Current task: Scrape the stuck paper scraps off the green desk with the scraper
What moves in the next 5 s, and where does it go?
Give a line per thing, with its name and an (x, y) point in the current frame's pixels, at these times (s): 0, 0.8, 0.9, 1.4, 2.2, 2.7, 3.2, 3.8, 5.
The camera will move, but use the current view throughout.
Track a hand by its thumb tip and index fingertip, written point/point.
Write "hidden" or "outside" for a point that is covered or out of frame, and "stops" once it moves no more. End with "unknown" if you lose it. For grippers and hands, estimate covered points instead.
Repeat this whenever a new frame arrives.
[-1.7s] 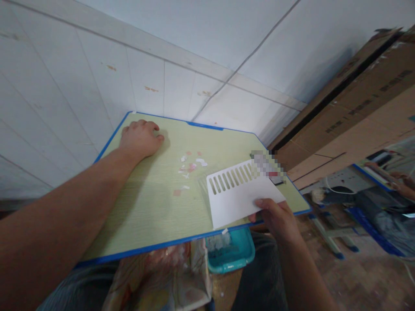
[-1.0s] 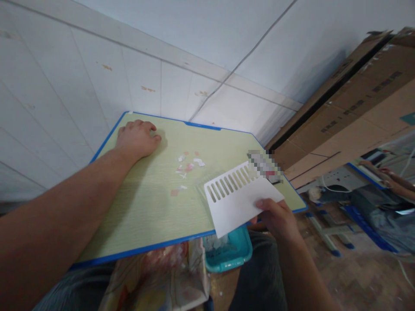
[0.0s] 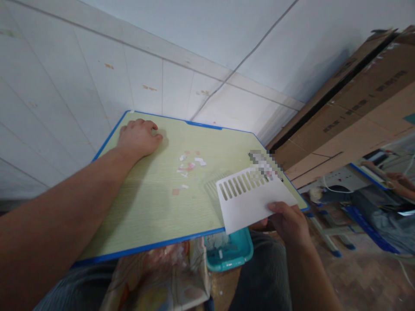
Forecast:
white slotted plastic scraper: (254, 198) (235, 202) (236, 201) (214, 178) (224, 188) (252, 183) (263, 226) (243, 223) (228, 175)
pink square paper scrap: (176, 191) (176, 191) (176, 191) (172, 206) (183, 230) hidden hidden hidden hidden
right hand: (262, 204)/(264, 210) (243, 218)/(242, 237) (239, 212)/(240, 230) (218, 190)/(216, 205) (229, 203)/(229, 215) (255, 198)/(253, 205) (255, 242)/(249, 253) (244, 239)/(235, 260) (232, 184)/(228, 201)

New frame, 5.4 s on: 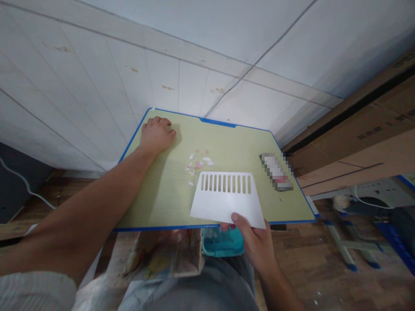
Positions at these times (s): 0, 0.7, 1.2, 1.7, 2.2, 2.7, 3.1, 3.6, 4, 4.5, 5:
white slotted plastic scraper: (228, 198) (238, 203) (235, 202) (226, 200) (227, 195) (224, 173) (223, 176) (238, 183) (250, 187) (251, 193) (224, 176)
narrow white paper scrap: (191, 183) (191, 183) (191, 183) (191, 183) (191, 183) (188, 189) (186, 194) (200, 199) (219, 215) hidden hidden
right hand: (233, 208)/(227, 223) (239, 216)/(232, 232) (237, 217)/(234, 226) (228, 216)/(226, 226) (231, 209)/(229, 227) (223, 187)/(222, 203) (223, 189)/(222, 206) (241, 197)/(238, 212) (256, 197)/(261, 209) (259, 200)/(259, 205) (226, 191)/(223, 204)

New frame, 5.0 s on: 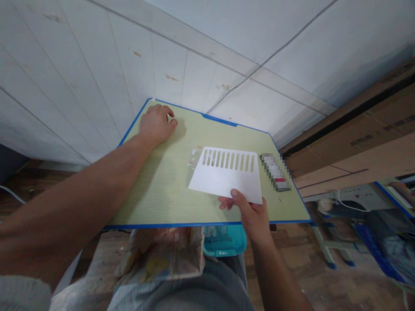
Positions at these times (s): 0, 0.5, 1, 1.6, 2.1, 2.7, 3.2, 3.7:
white slotted plastic scraper: (228, 174) (216, 184) (217, 187) (237, 157) (230, 179) (223, 192) (239, 187) (253, 185)
white square paper scrap: hidden hidden hidden (207, 169) (189, 206) (188, 224) (203, 211) (220, 212)
right hand: (229, 188)/(226, 202) (222, 194)/(219, 210) (227, 197)/(227, 216) (240, 165)/(240, 168) (235, 191)/(235, 207) (230, 203)/(229, 223) (244, 199)/(244, 216) (259, 195)/(259, 201)

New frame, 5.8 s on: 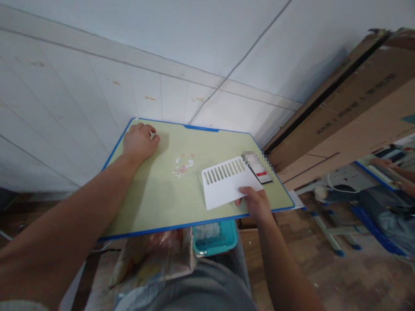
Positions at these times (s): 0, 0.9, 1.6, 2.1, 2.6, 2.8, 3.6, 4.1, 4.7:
white slotted plastic scraper: (230, 181) (221, 163) (213, 172) (220, 176) (218, 186) (222, 184) (219, 195) (213, 185) (216, 178)
right hand: (236, 186)/(240, 192) (219, 172)/(220, 179) (214, 182)/(215, 192) (218, 189)/(221, 202) (222, 196)/(223, 209) (225, 196)/(226, 210) (222, 204)/(223, 223) (215, 196)/(216, 210) (215, 190)/(217, 203)

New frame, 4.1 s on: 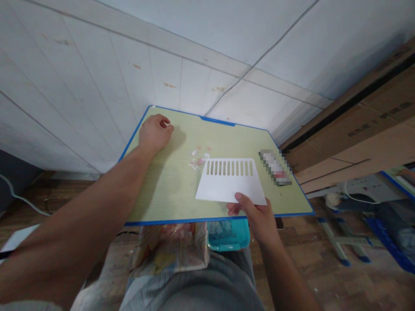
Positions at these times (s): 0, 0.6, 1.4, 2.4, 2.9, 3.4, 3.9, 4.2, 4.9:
white slotted plastic scraper: (230, 181) (233, 174) (221, 180) (263, 173) (235, 169) (222, 173) (226, 179) (227, 185) (262, 174)
right hand: (232, 193)/(231, 206) (232, 186)/(233, 200) (224, 190)/(225, 204) (260, 182)/(262, 185) (237, 179)/(236, 189) (225, 183)/(225, 196) (230, 190)/(232, 204) (233, 192)/(236, 209) (260, 185)/(262, 188)

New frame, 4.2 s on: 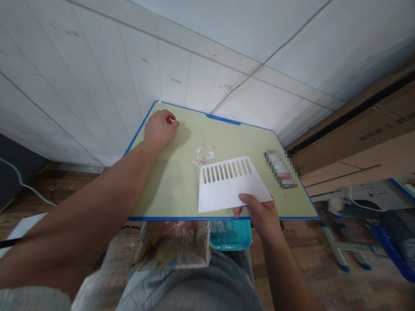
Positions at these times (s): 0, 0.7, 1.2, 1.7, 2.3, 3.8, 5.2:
white slotted plastic scraper: (231, 184) (267, 175) (256, 163) (251, 166) (239, 175) (238, 144) (256, 174)
white paper scrap: hidden hidden hidden hidden hidden (209, 155) (222, 191)
right hand: (237, 192)/(239, 209) (265, 186)/(266, 189) (254, 171)/(253, 177) (248, 175)/(246, 184) (238, 186)/(234, 200) (238, 151)/(241, 153) (259, 183)/(260, 187)

